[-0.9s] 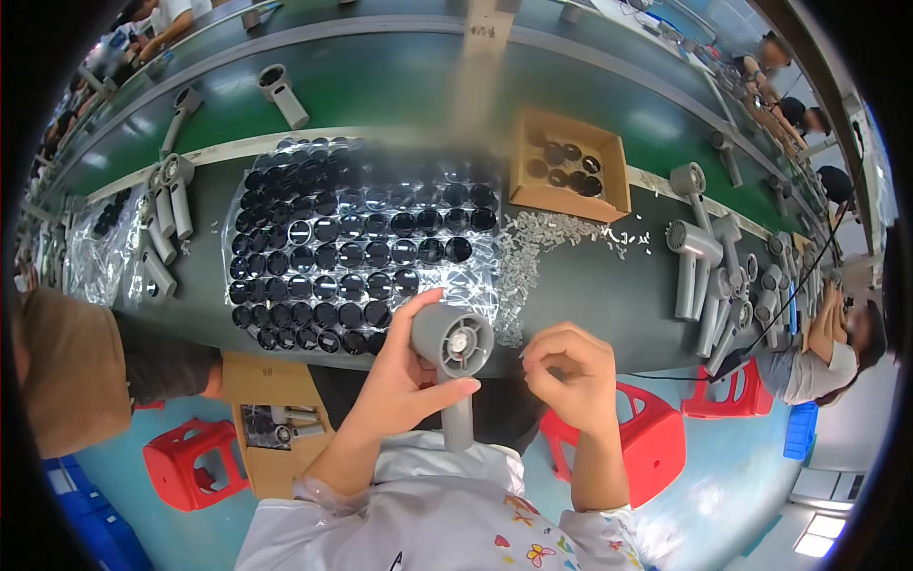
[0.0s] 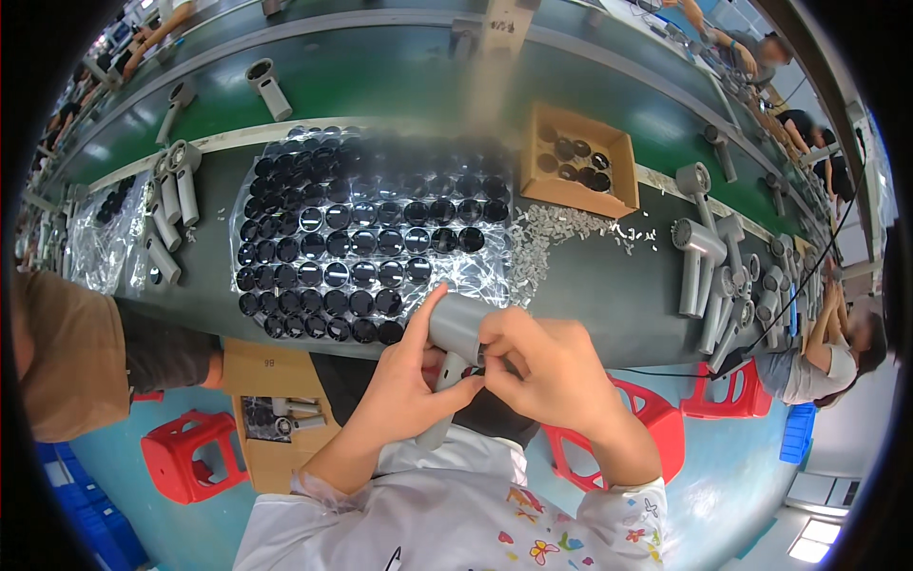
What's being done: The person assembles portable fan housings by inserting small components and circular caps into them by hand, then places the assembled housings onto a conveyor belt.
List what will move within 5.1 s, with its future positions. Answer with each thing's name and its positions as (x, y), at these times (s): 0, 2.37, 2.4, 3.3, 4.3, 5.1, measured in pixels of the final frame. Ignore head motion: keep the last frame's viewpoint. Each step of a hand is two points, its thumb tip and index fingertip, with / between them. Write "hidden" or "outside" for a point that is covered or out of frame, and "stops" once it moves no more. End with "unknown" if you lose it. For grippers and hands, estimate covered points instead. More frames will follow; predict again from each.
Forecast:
gray fan housing: (454, 354) (437, 329) stops
black round cap: (471, 238) (487, 279) (485, 278) (469, 294) (474, 282) (466, 294)
left hand: (475, 382)/(438, 285) (457, 332)/(430, 267) stops
right hand: (496, 363)/(494, 340) (494, 293)/(488, 256) (493, 294)/(488, 257) (476, 310)/(465, 278) (481, 302)/(474, 268) (475, 311)/(463, 282)

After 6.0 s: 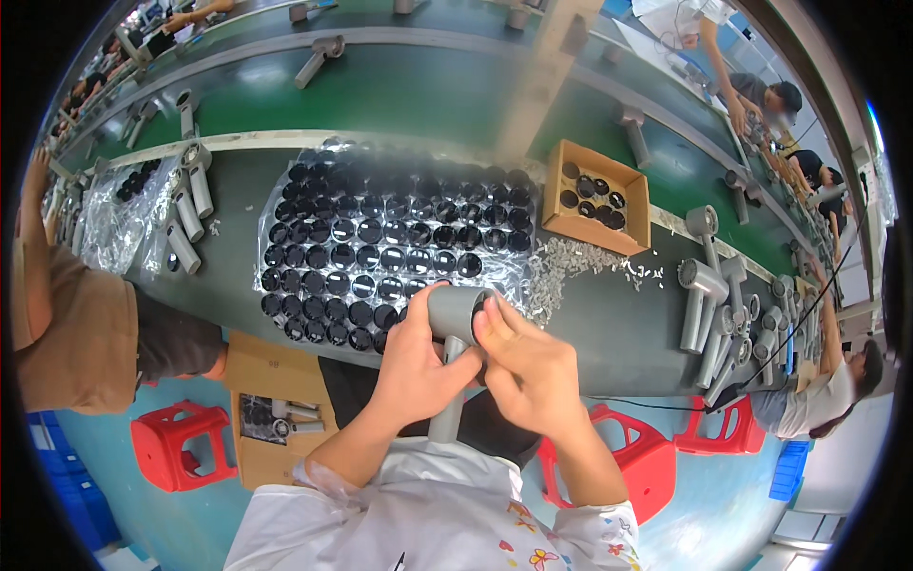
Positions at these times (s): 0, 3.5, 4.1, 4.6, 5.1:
gray fan housing: (455, 345) (468, 319) (446, 82) (379, 55) (379, 55)
black round cap: (484, 317) (443, 294) hidden hidden hidden
right hand: (497, 355)/(475, 313) (477, 377)/(471, 340) (452, 99)/(444, 111) (387, 99)/(401, 89) (390, 103)/(396, 98)

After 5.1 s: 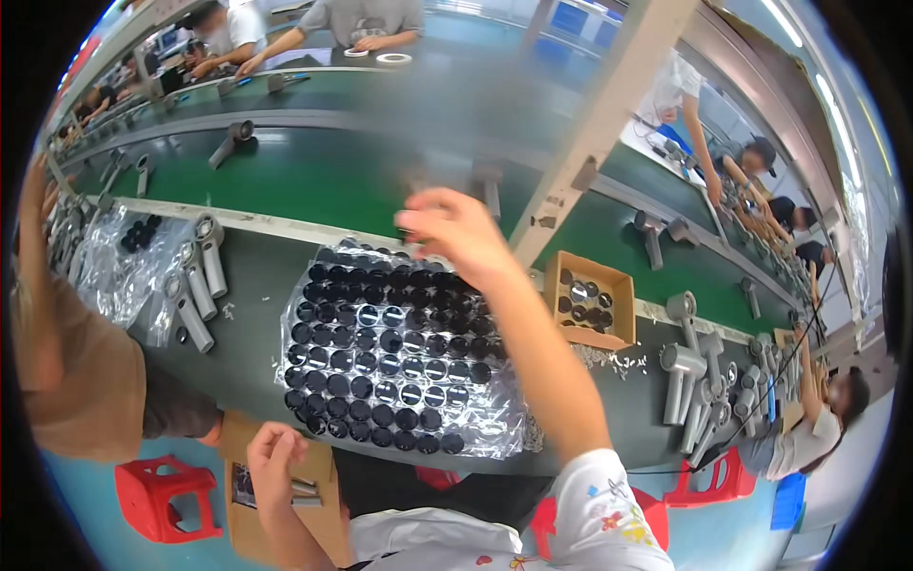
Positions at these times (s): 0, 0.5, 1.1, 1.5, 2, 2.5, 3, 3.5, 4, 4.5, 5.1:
gray fan housing: (489, 186) (489, 186) (489, 186) (489, 186) (489, 186) (443, 160) (397, 424) (462, 430) (478, 423) stops
black round cap: (407, 231) (548, 345) (549, 365) (598, 310) hidden hidden hidden hidden hidden hidden hidden
small gray plastic insert: hidden hidden hidden hidden hidden hidden (590, 363) (564, 386) (523, 418) (506, 418) (500, 421)
left hand: (287, 433)/(292, 439) (291, 417)/(297, 425) (305, 401)/(310, 407) (388, 312)/(388, 316) (429, 205)/(430, 185) (337, 201)/(339, 168) (398, 478)/(389, 423) (457, 470)/(440, 407) (483, 456)/(455, 398) stops
right hand: (412, 219)/(416, 211) (552, 340)/(546, 326) (562, 396)/(581, 331) (593, 325)/(612, 300) (645, 390)/(647, 384) (615, 375)/(618, 366) (592, 368)/(594, 360) (576, 381)/(578, 378) (534, 427)/(528, 414) (513, 424)/(512, 415) (510, 420)/(513, 413)

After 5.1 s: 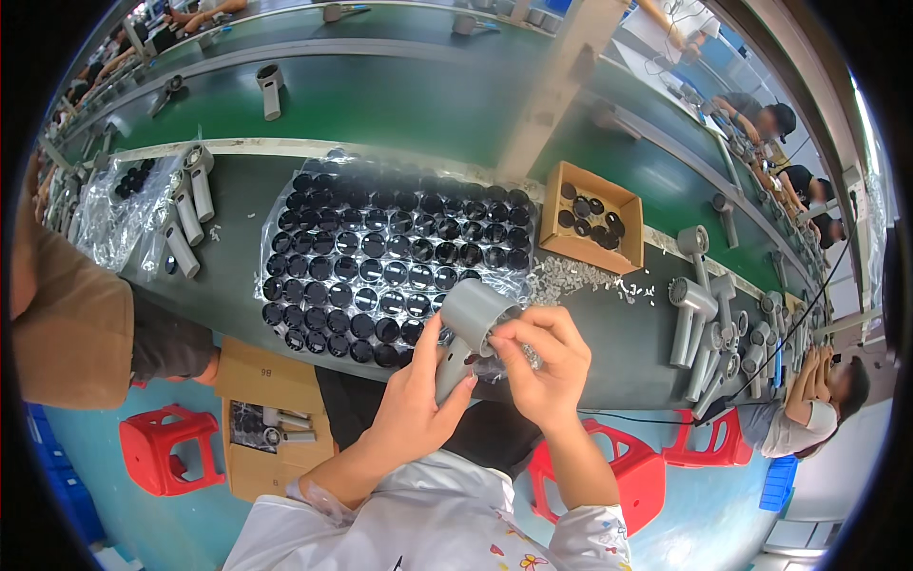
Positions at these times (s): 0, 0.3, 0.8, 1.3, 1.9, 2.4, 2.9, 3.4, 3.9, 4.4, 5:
gray fan housing: (464, 338) (457, 337) (446, 335) (439, 336) (448, 338) (437, 330) (424, 322) (422, 322) (426, 337) (460, 342) (460, 343)
black round cap: (494, 257) (494, 257) (494, 257) (494, 257) (494, 257) (494, 257) (494, 257) (495, 255) (538, 275) (508, 306) (495, 308)
small gray plastic insert: (488, 335) (482, 339) (463, 336) (452, 330) (469, 336) hidden hidden hidden hidden hidden hidden
left hand: (470, 381)/(437, 310) (461, 380)/(433, 311) (450, 376)/(420, 312) (449, 376)/(418, 318) (457, 378)/(426, 318) (445, 368)/(414, 311) (436, 350)/(415, 302) (434, 348)/(413, 304) (433, 346)/(419, 304) (473, 359)/(440, 288) (472, 354)/(452, 293)
right hand: (500, 335)/(502, 325) (490, 342)/(493, 331) (473, 358)/(469, 335) (468, 349)/(456, 327) (479, 343)/(482, 333) (466, 359)/(454, 331) (498, 293)/(493, 266) (491, 265)/(497, 262) (558, 272)/(542, 255) (514, 322)/(522, 285) (492, 327)/(492, 299)

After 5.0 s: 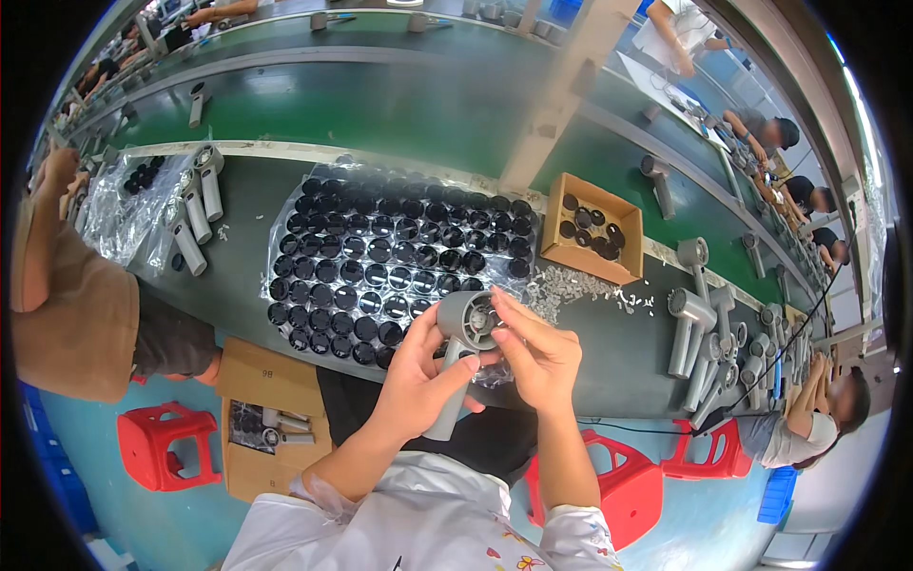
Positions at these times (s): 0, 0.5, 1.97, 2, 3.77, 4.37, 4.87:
gray fan housing: (461, 348) (458, 346) (472, 369) (472, 370) (412, 358) (406, 372) (458, 350)
black round cap: (496, 314) (486, 322) (497, 382) (497, 383) (377, 354) (401, 351) (423, 348)
left hand: (472, 359)/(454, 299) (471, 360)/(442, 298) (459, 406)/(464, 322) (460, 407)/(465, 323) unknown
right hand: (493, 333)/(493, 306) (494, 347)/(485, 325) (486, 386)/(495, 327) (486, 387)/(495, 325) (431, 400)/(432, 350) (423, 424)/(420, 362) (470, 408)/(468, 344)

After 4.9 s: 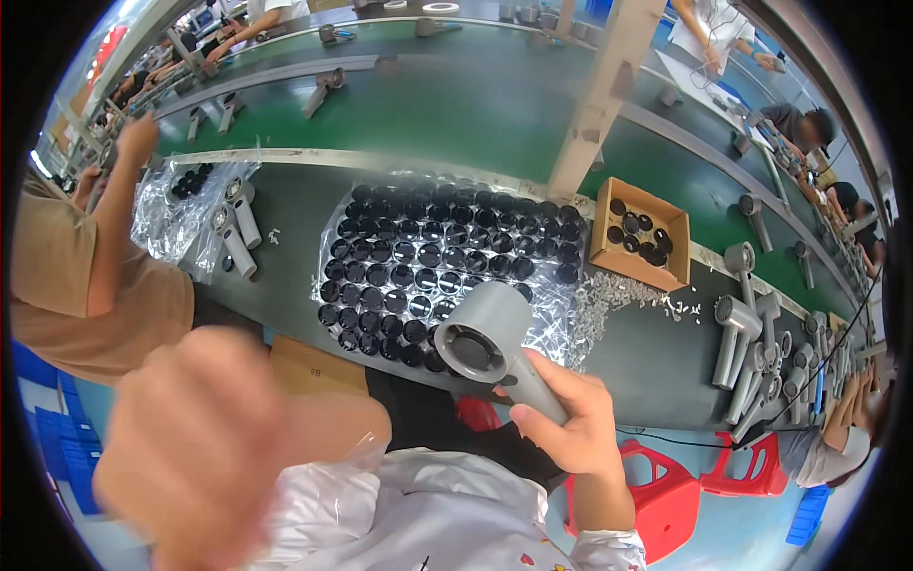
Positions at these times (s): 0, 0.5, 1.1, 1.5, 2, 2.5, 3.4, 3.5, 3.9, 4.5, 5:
gray fan housing: (504, 354) (497, 353) (463, 95) (456, 108) stops
gray fan housing: (665, 172) (665, 172) (665, 172) (532, 107) (413, 148) (481, 356) (500, 381) (496, 384) (482, 397) (467, 390) (443, 359)
small gray plastic insert: hidden hidden hidden hidden hidden hidden (551, 366) (534, 374) (506, 397) hidden hidden
left hand: (254, 566)/(242, 546) (463, 365)/(458, 282) (322, 381)/(319, 355) (298, 380)/(297, 361) (347, 336)/(316, 273) (471, 360)/(468, 307) (515, 391)/(504, 342) (513, 395)/(499, 344) (502, 410)/(484, 355) (487, 401)/(470, 346) (447, 366)/(454, 316)
right hand: (513, 412)/(514, 349) (511, 405)/(513, 346) (482, 114)/(503, 114) (528, 136)/(539, 129) (457, 236)/(437, 210) (633, 335)/(634, 318) (564, 377)/(561, 366) (550, 384)/(543, 372) (526, 397)/(520, 390) (502, 413)/(485, 382) (534, 320)/(528, 301)

